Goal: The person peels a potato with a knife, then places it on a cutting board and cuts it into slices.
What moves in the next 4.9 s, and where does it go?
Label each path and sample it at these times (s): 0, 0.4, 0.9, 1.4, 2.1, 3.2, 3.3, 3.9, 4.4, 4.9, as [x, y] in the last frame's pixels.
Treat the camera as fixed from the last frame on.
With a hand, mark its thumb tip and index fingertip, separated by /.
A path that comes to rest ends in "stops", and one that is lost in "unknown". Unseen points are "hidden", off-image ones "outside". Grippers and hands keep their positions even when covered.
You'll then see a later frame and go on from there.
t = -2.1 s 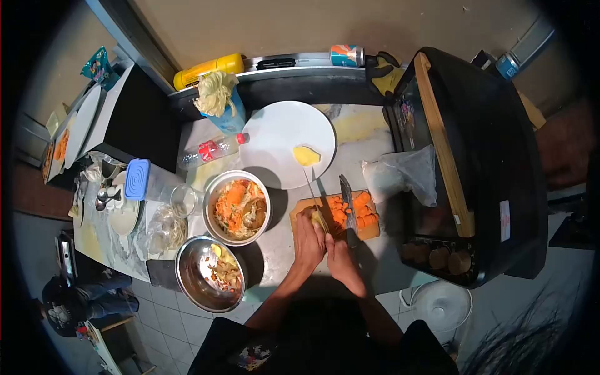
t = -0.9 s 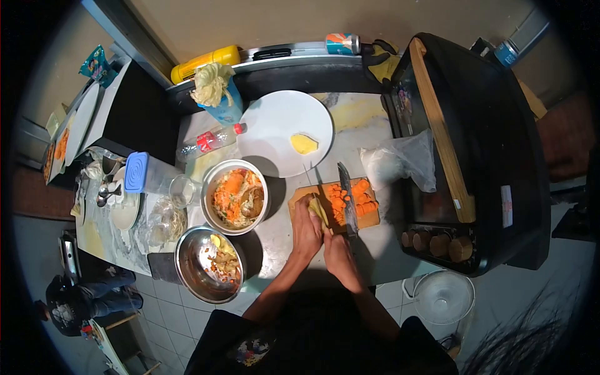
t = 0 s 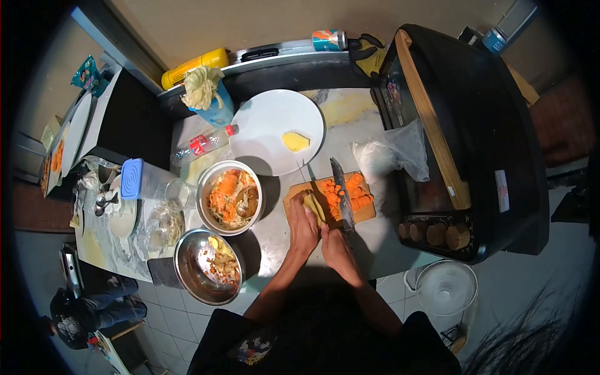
long thin kitchen knife: [313, 202] [313, 201] [312, 201] [312, 201] [313, 201] [316, 204] [316, 203] [336, 181] [339, 177] [319, 171]
peeled potato: [310, 207] [311, 207] [310, 208] [311, 208] [311, 208] [309, 209] [308, 209] [297, 216] stops
round potato slice: hidden hidden [327, 210] [327, 210] [327, 210] [327, 210] [327, 210] [327, 210] [323, 211] [306, 205]
left hand: [307, 207]/[306, 193] [307, 207]/[306, 194] [308, 205]/[307, 194] [308, 207]/[307, 196] [308, 207]/[307, 197] [317, 209]/[306, 195] [317, 212]/[304, 197] [283, 204]/[297, 196] [284, 204]/[300, 199] [283, 207]/[293, 199]
right hand: [324, 223]/[327, 241] [325, 223]/[326, 241] [326, 224]/[326, 242] [326, 227]/[327, 245] [325, 226]/[326, 242] [325, 230]/[326, 244] [326, 230]/[326, 244] [332, 221]/[343, 218] [327, 209]/[340, 209] [318, 207]/[327, 207]

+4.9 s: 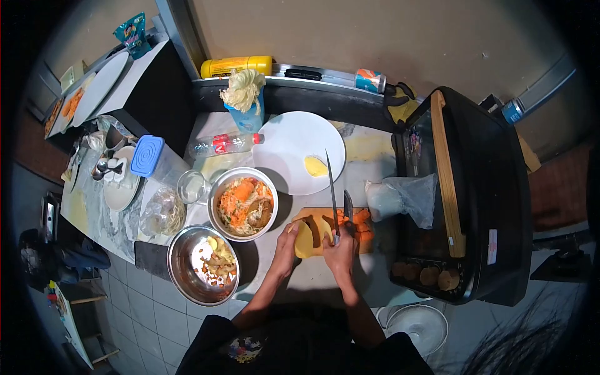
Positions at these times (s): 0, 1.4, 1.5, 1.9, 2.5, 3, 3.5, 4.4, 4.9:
long thin kitchen knife: [334, 200] [342, 213] [344, 224] [331, 238] [326, 235] [325, 235] [328, 229] [323, 235] [323, 236]
peeled potato: [303, 239] [314, 230] [319, 232] stops
round potato slice: [322, 230] [315, 160] stops
left hand: [295, 225]/[304, 220] [321, 233]/[315, 214] [327, 236]/[319, 216] [328, 238]/[319, 221] [328, 231]/[320, 218] [321, 228]/[319, 219] stops
right hand: [325, 233]/[333, 234] [339, 237]/[340, 242] [338, 250]/[338, 256] [328, 266]/[330, 270] [321, 261]/[322, 258] [324, 259]/[323, 263] [333, 258]/[325, 269] stops

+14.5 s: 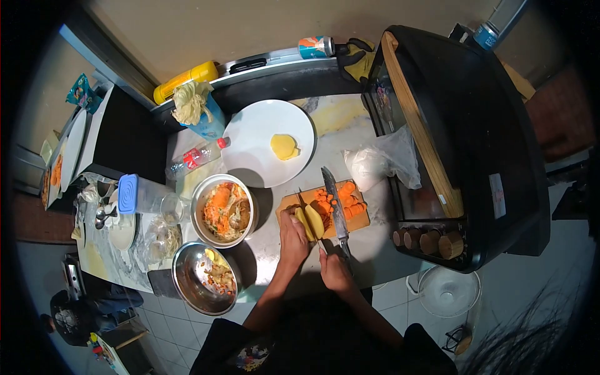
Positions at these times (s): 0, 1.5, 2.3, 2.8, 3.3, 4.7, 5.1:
long thin kitchen knife: [309, 223] [328, 201] [320, 175] [295, 135] [326, 211] [307, 219] [309, 214]
peeled potato: [303, 222] [288, 236] [290, 235] [295, 230] [299, 219] [303, 221] [304, 221]
round potato slice: [315, 221] [321, 220] [307, 204] [273, 153] stops
left hand: [296, 218]/[297, 210] [271, 221]/[291, 218] [275, 219]/[291, 217] [293, 221]/[295, 209] [315, 223]/[301, 201] [298, 217]/[297, 209] [298, 217]/[296, 209]
right hand: [320, 250]/[325, 264] [321, 232]/[337, 222] [308, 200]/[317, 200] [287, 151]/[293, 162] [326, 237]/[329, 241] [319, 239]/[320, 254] [321, 240]/[320, 254]

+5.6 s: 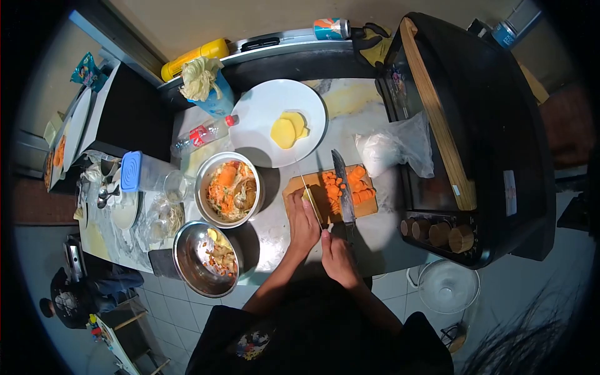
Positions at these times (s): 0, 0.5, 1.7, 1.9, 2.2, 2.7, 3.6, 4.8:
long thin kitchen knife: [314, 205] [313, 205] [311, 202] [310, 203] [312, 204] [312, 201] [310, 199] [302, 196]
left hand: [306, 201]/[305, 188] [306, 200]/[305, 191] [304, 199]/[305, 190] [304, 199]/[305, 190] [304, 199]/[306, 192] [304, 198]/[305, 191] [301, 198]/[306, 191] [286, 191]/[300, 188]

